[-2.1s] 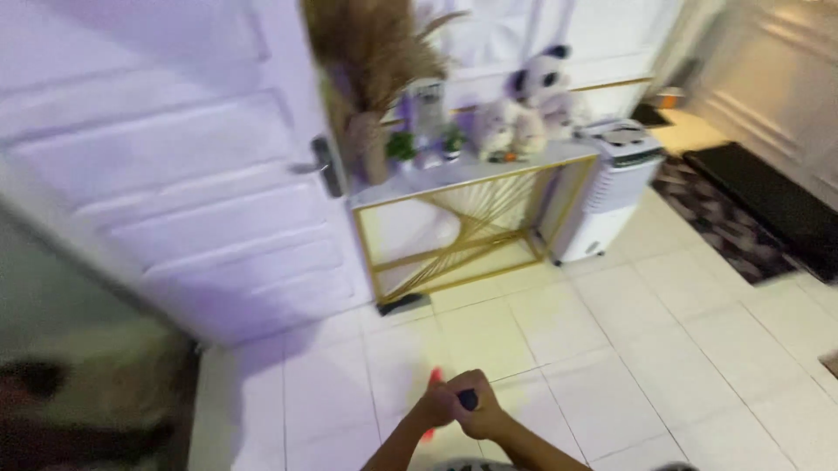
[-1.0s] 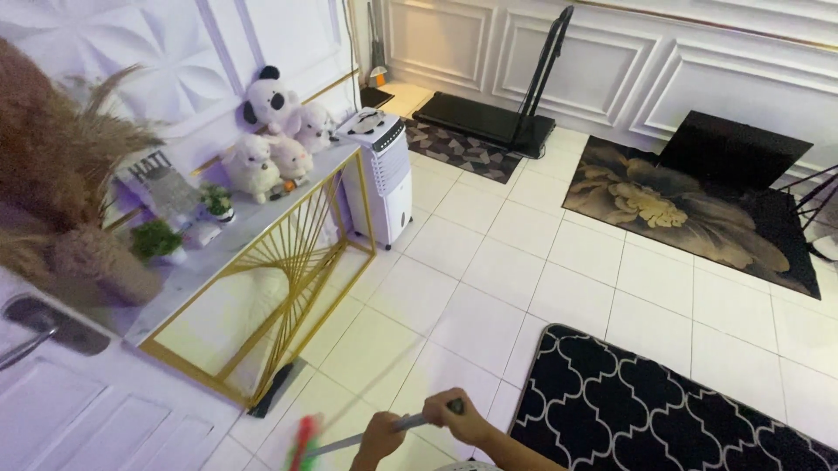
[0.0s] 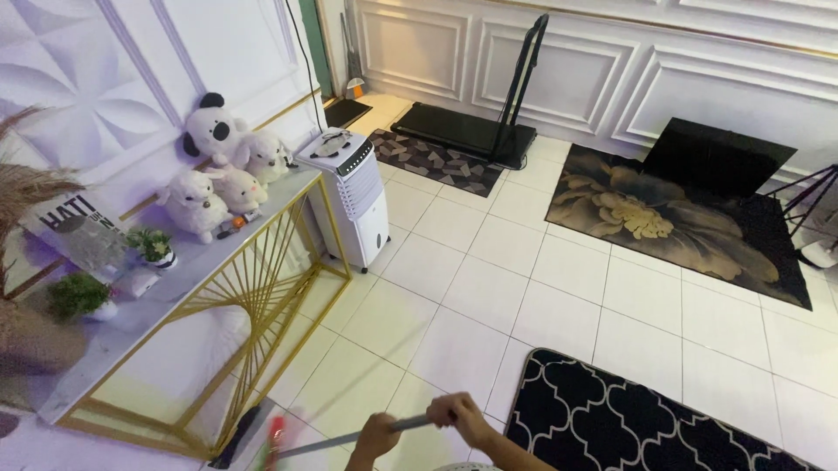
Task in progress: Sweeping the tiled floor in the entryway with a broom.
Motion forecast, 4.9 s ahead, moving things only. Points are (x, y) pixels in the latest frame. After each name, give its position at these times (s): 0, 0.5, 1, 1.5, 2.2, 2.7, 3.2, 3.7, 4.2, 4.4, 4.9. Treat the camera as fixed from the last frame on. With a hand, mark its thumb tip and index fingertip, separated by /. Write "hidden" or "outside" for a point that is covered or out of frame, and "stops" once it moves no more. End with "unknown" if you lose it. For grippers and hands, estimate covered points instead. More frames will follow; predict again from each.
broom with red and green head: (348, 438) (357, 382) (293, 383) (349, 346) (380, 330) (403, 346) (397, 302) (349, 262) (390, 246) (422, 251) (425, 221)
left hand: (404, 424)/(394, 431) (405, 393)/(406, 395) (360, 387)/(350, 393) (401, 381)/(393, 381) (440, 350)/(424, 358) (456, 356)/(444, 361) (448, 327)/(437, 328) (397, 273)/(391, 279) (442, 229)/(441, 228) (443, 240)/(447, 238) (458, 225)/(456, 226)
right hand: (445, 398)/(454, 422) (373, 376)/(388, 396) (350, 354)/(359, 378) (360, 358)/(371, 379) (456, 333)/(467, 356) (462, 319)/(472, 338) (453, 278)/(463, 301) (406, 231)/(413, 247) (406, 185)/(415, 201) (410, 195)/(416, 209) (445, 189)/(447, 199)

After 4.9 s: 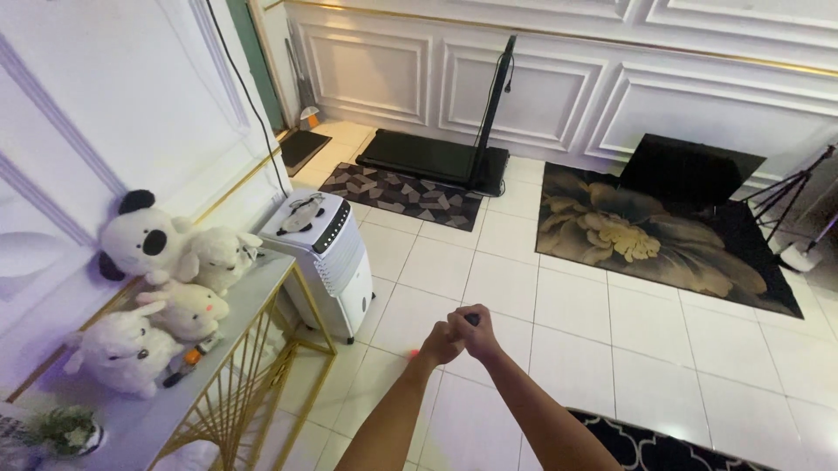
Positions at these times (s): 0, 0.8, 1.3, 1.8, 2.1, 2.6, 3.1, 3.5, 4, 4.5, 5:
broom with red and green head: (426, 348) (460, 331) (434, 310) (398, 294) (396, 272) (421, 252) (456, 260) (507, 255) (465, 246) (432, 200) (403, 216)
left hand: (463, 338)/(461, 336) (495, 313)/(485, 325) (474, 305)/(464, 311) (441, 293)/(435, 301) (439, 266)/(435, 273) (463, 246)/(458, 252) (487, 244)/(484, 251) (508, 238)/(505, 236) (494, 246)/(485, 255) (467, 211)/(461, 215) (443, 216)/(438, 221)
right hand: (451, 317)/(455, 331) (503, 283)/(512, 298) (493, 278)/(505, 291) (441, 257)/(456, 265) (444, 226)/(457, 236) (467, 208)/(477, 218) (504, 205)/(515, 215) (499, 209)/(510, 220) (503, 206)/(510, 217) (479, 153)/(485, 166) (453, 169)/(458, 175)

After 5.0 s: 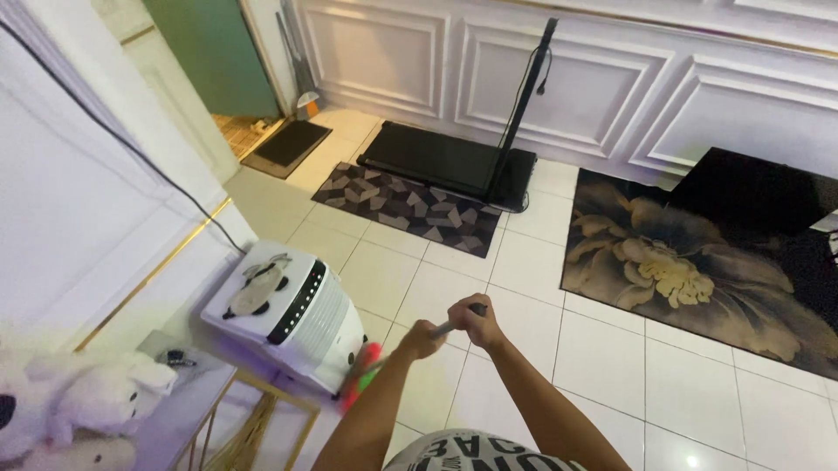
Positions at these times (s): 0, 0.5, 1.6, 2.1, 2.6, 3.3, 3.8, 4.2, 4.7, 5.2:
broom with red and green head: (389, 358) (457, 394) outside outside outside outside outside outside outside outside
left hand: (448, 336)/(442, 339) (478, 342)/(477, 342) outside outside outside outside outside outside outside outside
right hand: (460, 314)/(468, 326) (468, 344)/(484, 359) outside outside outside outside outside outside outside outside

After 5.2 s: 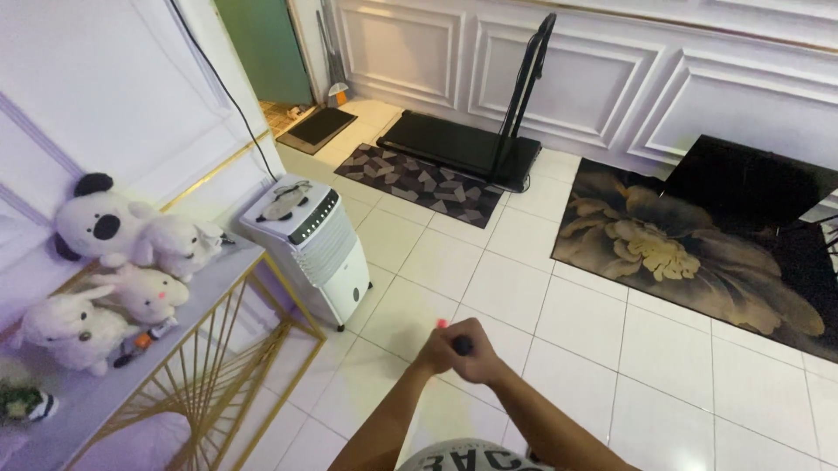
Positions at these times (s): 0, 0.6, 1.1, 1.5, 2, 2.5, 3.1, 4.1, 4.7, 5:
broom with red and green head: (449, 338) (379, 364) (436, 390) (436, 396) (468, 451) (482, 421) (355, 425) (266, 397) (358, 377) (332, 338)
left hand: (464, 356)/(460, 355) (437, 359)/(428, 366) (462, 364)/(464, 356) (483, 387)/(478, 390) (505, 425)/(494, 429) (512, 418)/(511, 415) (412, 407)/(408, 408) (343, 386)/(331, 392) (402, 359)/(406, 349) (392, 331)/(383, 338)
right hand: (437, 343)/(442, 353) (448, 345)/(456, 360) (427, 354)/(443, 366) (491, 391)/(496, 406) (506, 432)/(509, 443) (523, 454)/(526, 456) (387, 418)/(398, 431) (331, 379)/(337, 395) (343, 340)/(353, 346) (364, 297)/(382, 310)

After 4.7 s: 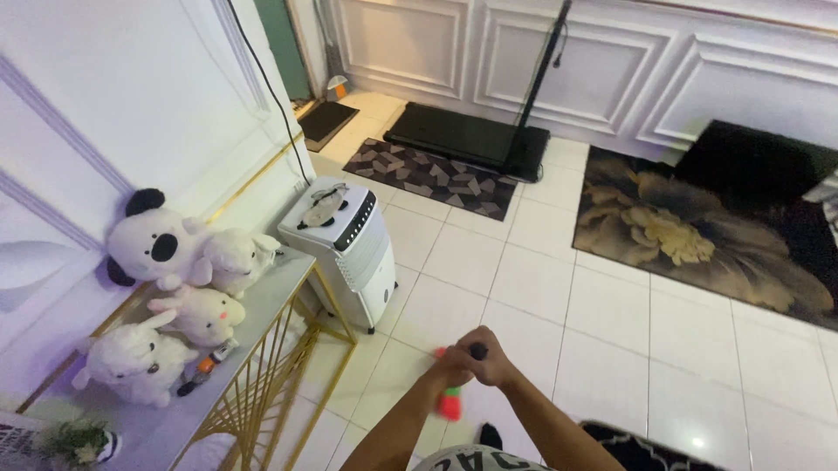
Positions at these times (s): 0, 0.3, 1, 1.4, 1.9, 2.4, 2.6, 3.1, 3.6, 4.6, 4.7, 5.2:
broom with red and green head: (453, 387) (421, 349) (421, 359) (402, 376) outside outside outside outside outside outside outside outside
left hand: (481, 364)/(482, 353) (466, 336)/(456, 343) (449, 327)/(442, 342) (428, 346)/(423, 352) (354, 443)/(350, 457) (332, 426)/(327, 432) (338, 431)/(332, 419) (358, 446)/(354, 457) (399, 452)/(394, 469) outside outside outside
right hand: (453, 354)/(463, 358) (470, 308)/(489, 320) (464, 294)/(476, 302) (458, 324)/(467, 323) (347, 434)/(366, 427) (309, 461)/(325, 464) outside outside outside outside outside outside

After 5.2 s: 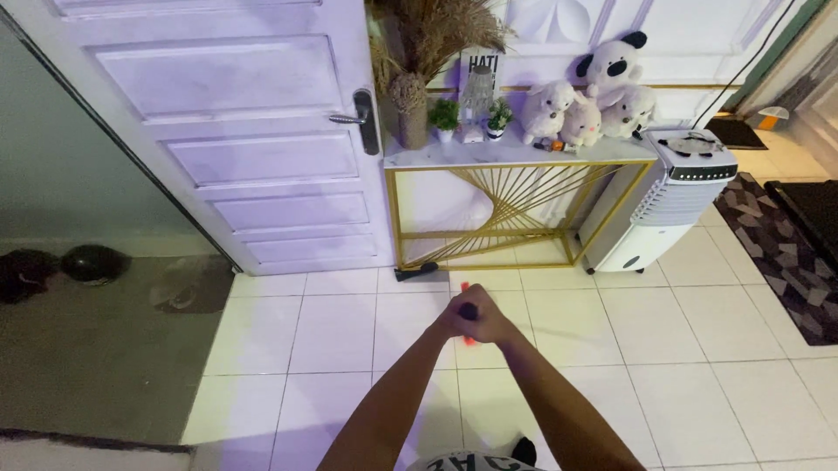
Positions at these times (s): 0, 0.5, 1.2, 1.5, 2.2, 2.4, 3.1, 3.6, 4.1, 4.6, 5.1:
broom with red and green head: (467, 314) (391, 318) (390, 289) (412, 247) (356, 244) (344, 235) (304, 262) (339, 302) (271, 343) (282, 327) (170, 332)
small black cloth: (416, 271) (416, 271) (416, 271) (416, 271) (372, 259) (362, 259) (318, 266) (280, 288) stops
left hand: (483, 316)/(478, 310) (447, 316)/(442, 316) (438, 284)/(431, 285) (455, 249)/(446, 252) (406, 245)/(398, 248) (399, 241)/(394, 243) (359, 272)/(353, 274) (375, 315)/(378, 309) (334, 356)/(325, 357) (317, 337)/(318, 330) (241, 335)/(235, 335)
right hand: (449, 316)/(453, 311) (446, 306)/(453, 313) (443, 259)/(447, 262) (455, 221)/(466, 230) (403, 215)/(404, 213) (379, 205)/(381, 212) (346, 244)/(350, 254) (305, 296)/(307, 295) (302, 348)/(308, 360) (225, 320)/(231, 319) (184, 319)/(189, 325)

